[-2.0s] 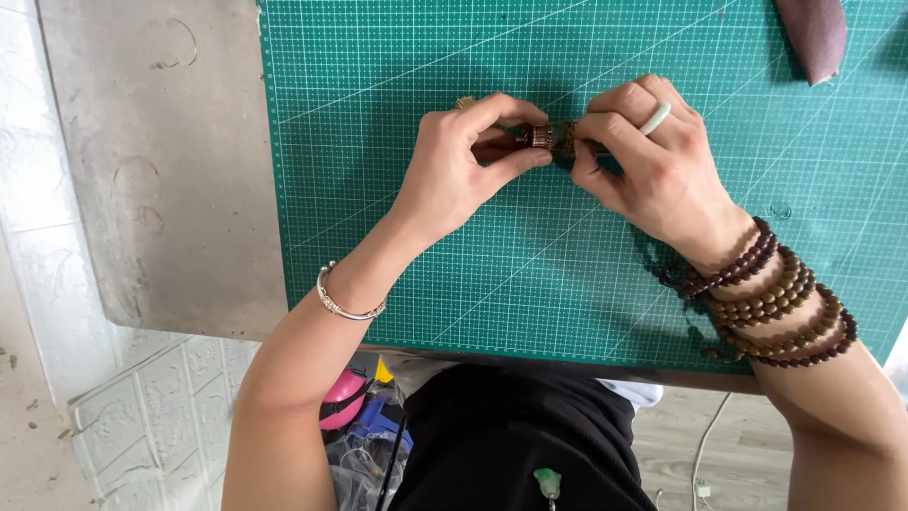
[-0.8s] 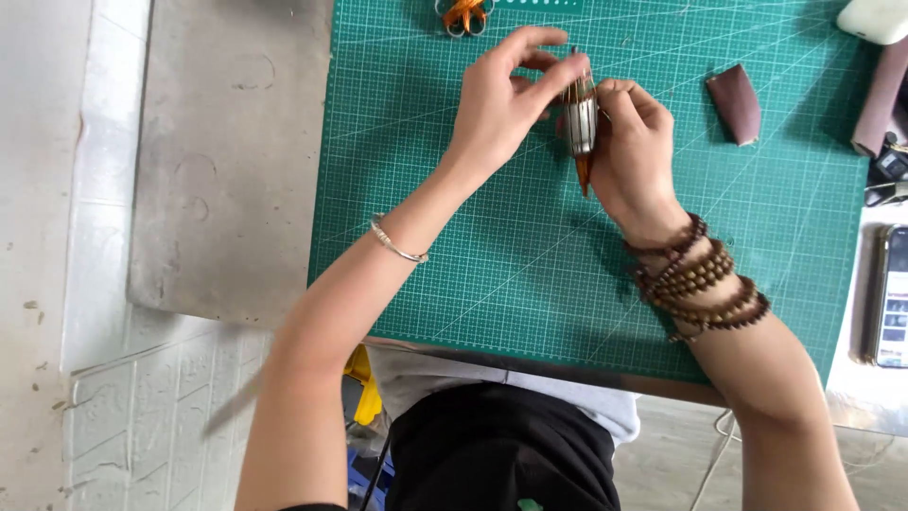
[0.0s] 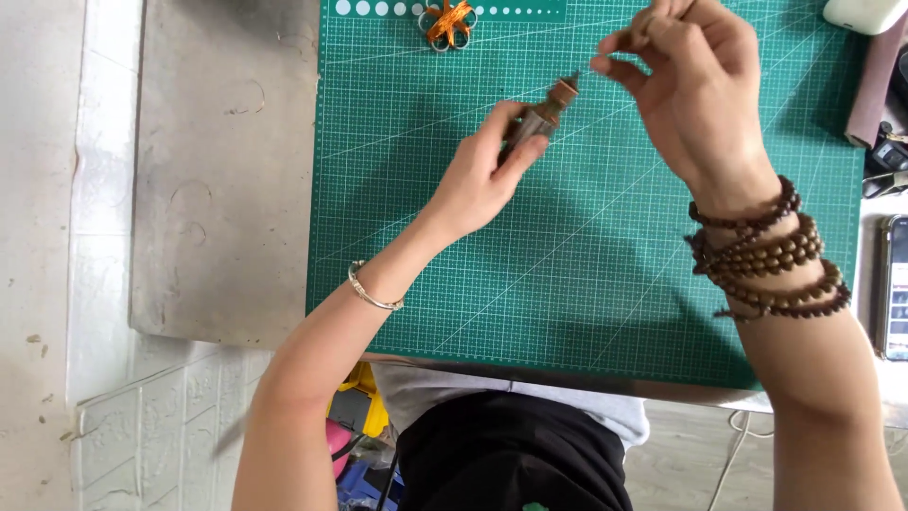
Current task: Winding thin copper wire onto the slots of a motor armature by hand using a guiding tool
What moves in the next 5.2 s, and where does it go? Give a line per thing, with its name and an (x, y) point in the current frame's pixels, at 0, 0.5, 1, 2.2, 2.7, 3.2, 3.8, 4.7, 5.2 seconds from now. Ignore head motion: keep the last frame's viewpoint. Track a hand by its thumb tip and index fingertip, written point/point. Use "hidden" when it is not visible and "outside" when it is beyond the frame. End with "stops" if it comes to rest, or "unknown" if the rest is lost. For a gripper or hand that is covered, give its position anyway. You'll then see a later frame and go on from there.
motor armature: (531, 132) (512, 137) (508, 138) (621, 124) (596, 182) (652, 143) (726, 99) (651, 200) (708, 159)
thin copper wire: hidden hidden hidden (568, 159) (534, 72) (514, 165) (556, 191) hidden hidden
left hand: (541, 141)/(541, 130) (498, 131)/(541, 118) (492, 128)/(536, 119) (542, 169)/(534, 180) (433, 7)/(430, 46) (357, 141)/(363, 146) (351, 242)/(355, 235) (42, 105)/(84, 126) unknown
right hand: (655, 19)/(653, 44) (668, 61)/(669, 78) (622, 109)/(615, 101) (652, 111)/(625, 90) (604, 170)/(585, 155) (678, 114)/(663, 108) (779, 82)/(759, 89) (655, 179)/(621, 186) (713, 119)/(690, 135)

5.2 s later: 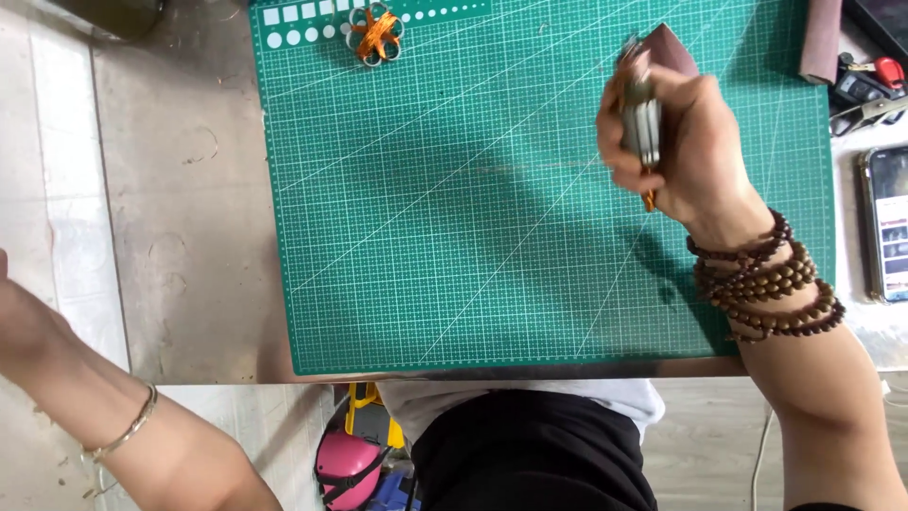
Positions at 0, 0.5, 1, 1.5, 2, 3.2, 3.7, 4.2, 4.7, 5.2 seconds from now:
motor armature: (641, 128) (728, 75) (768, 62) (768, 77) (726, 92) (608, 194) (653, 148) (671, 142) (635, 145) (632, 163)
thin copper wire: hidden (492, 166) (510, 174) (509, 164) hidden hidden (569, 249) (541, 185) (567, 217) (590, 245)
right hand: (639, 85)/(616, 106) (767, 45)/(728, 39) (809, 40)/(776, 36) (810, 34)/(763, 38) (754, 47)/(700, 67) (617, 167)/(579, 192) (672, 115)/(626, 130) (702, 95)/(649, 114) (656, 109)/(616, 122) (663, 127)/(614, 135)

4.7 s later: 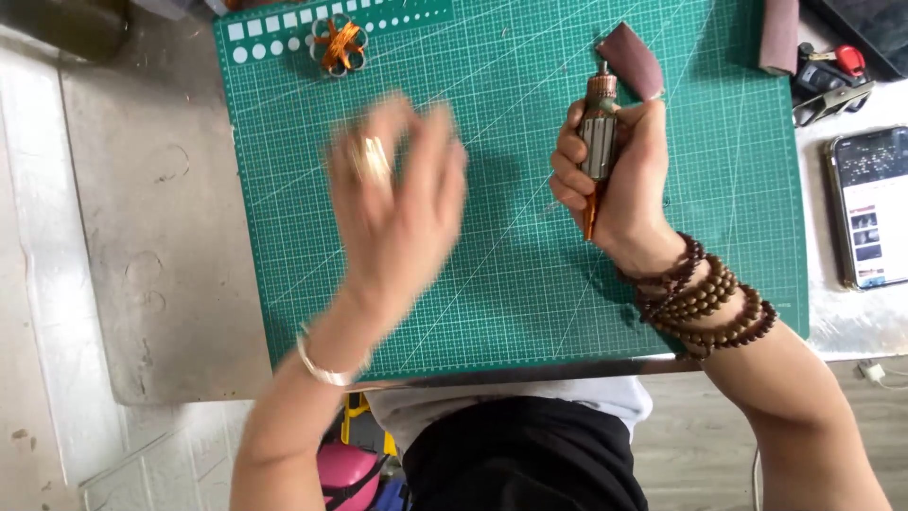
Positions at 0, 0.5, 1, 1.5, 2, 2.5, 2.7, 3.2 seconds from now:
motor armature: (597, 145) (593, 164) (603, 173) (537, 127) (503, 122) (491, 123) (507, 139) (516, 168)
thin copper wire: (530, 221) (556, 248) (580, 271) (551, 240) (522, 209) (494, 179) (492, 186) (508, 212)
left hand: (462, 150)/(447, 118) (541, 218)/(558, 234) (586, 222)/(584, 223) (515, 174)/(518, 159) (466, 164)/(467, 153) (454, 169)/(472, 164) (466, 176)/(471, 166) (478, 203)/(468, 181)
right hand: (616, 108)/(577, 123) (619, 127)/(573, 136) (639, 140)/(587, 137) (538, 171)/(547, 124) (500, 176)/(495, 182) (511, 190)/(513, 182) (514, 195)/(508, 189) (530, 214)/(526, 217)

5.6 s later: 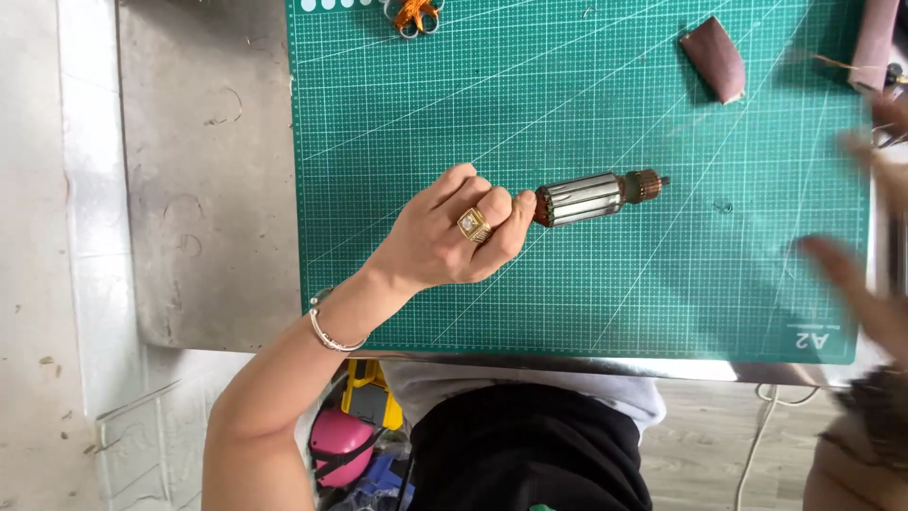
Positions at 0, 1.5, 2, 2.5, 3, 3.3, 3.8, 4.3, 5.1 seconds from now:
motor armature: (582, 199) (535, 194) (533, 195) (537, 196) (545, 175) (530, 153) (541, 157) stops
left hand: (522, 199)/(530, 201) (490, 198)/(490, 195) (519, 201)/(491, 215) (543, 228)/(522, 181) (557, 200)/(559, 171) (519, 169)/(545, 146) (532, 172)/(560, 154) (520, 154)/(558, 160) (524, 165)/(553, 151)
right hand: (796, 231)/(847, 130) (553, 201)/(551, 187) (552, 202)/(550, 186) (551, 201)/(549, 184) (566, 190)/(586, 174) (563, 203)/(572, 200) (564, 202)/(568, 199) (565, 198)/(573, 194) (569, 195)/(576, 194)

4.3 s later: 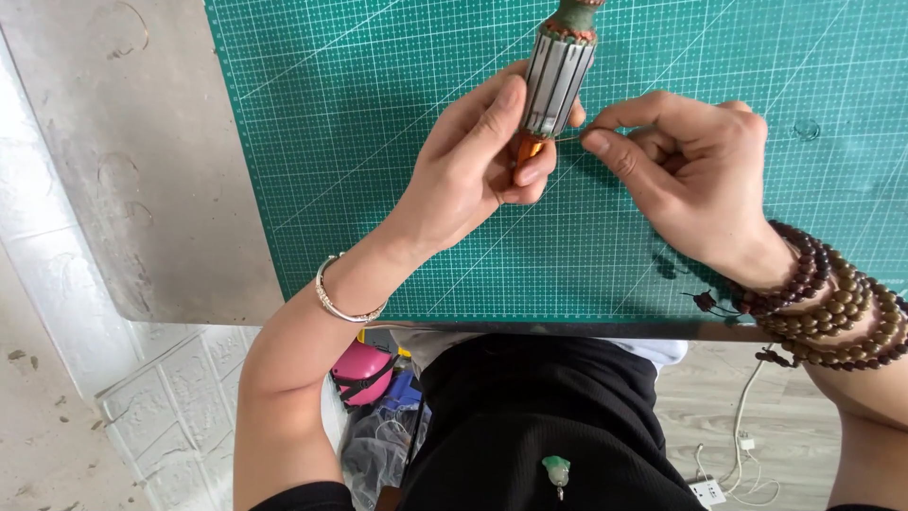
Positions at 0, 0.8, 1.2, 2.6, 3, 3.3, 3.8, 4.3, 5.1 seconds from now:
motor armature: (553, 85) (556, 84) (556, 90) (557, 97) (555, 96) (557, 96) (546, 104) (555, 97) (546, 91)
left hand: (520, 93)/(577, 96) (527, 106)/(570, 77) (519, 96)/(584, 83) (518, 101)/(571, 73) (534, 114)/(563, 91) (524, 102)/(567, 95) (503, 83)/(581, 114) (526, 104)/(574, 93) (527, 104)/(584, 60)
right hand: (586, 140)/(598, 135) (591, 135)/(602, 133) (586, 140)/(595, 131) (573, 146)/(581, 140) (567, 151)/(577, 147) (568, 149)/(579, 146) (565, 152)/(569, 145) (570, 145)/(570, 132) (620, 189)/(584, 203)

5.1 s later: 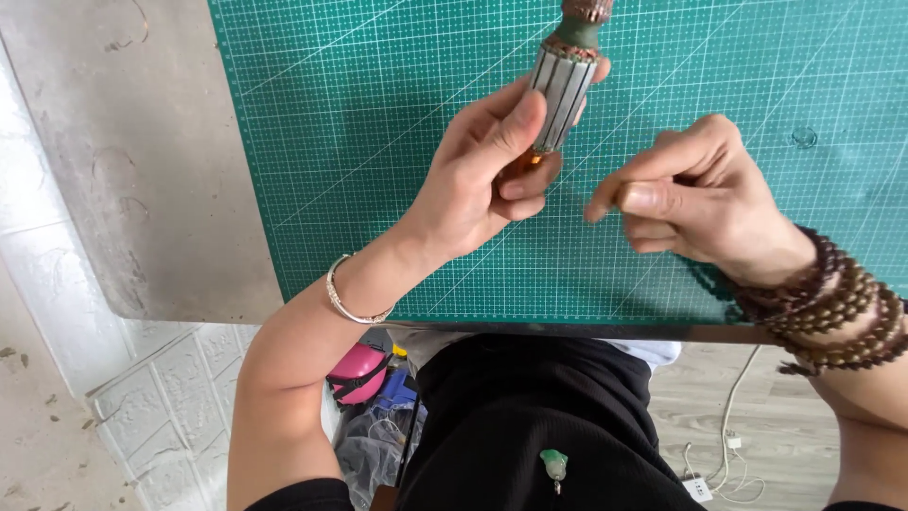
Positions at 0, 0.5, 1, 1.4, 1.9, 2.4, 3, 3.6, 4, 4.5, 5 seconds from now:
motor armature: (558, 99) (544, 76) (552, 93) (561, 91) (563, 96) (560, 92) (564, 82) (567, 80) (577, 77) (564, 71) (581, 73)
left hand: (539, 111)/(595, 70) (516, 93)/(561, 54) (549, 119)/(569, 64) (533, 95)/(586, 85) (545, 104)/(598, 65) (530, 93)/(602, 73) (529, 86)/(584, 84) (535, 86)/(594, 72) (541, 92)/(587, 79) (552, 103)/(564, 89) (551, 103)/(594, 95)
right hand: (627, 197)/(591, 210) (596, 146)/(592, 117) (574, 153)/(583, 133) (581, 138)/(600, 133) (569, 144)/(595, 145) (567, 150)/(587, 136) (572, 138)/(594, 127) (569, 135)/(591, 125) (570, 136)/(594, 118) (581, 134)/(592, 132) (577, 127)/(598, 122)

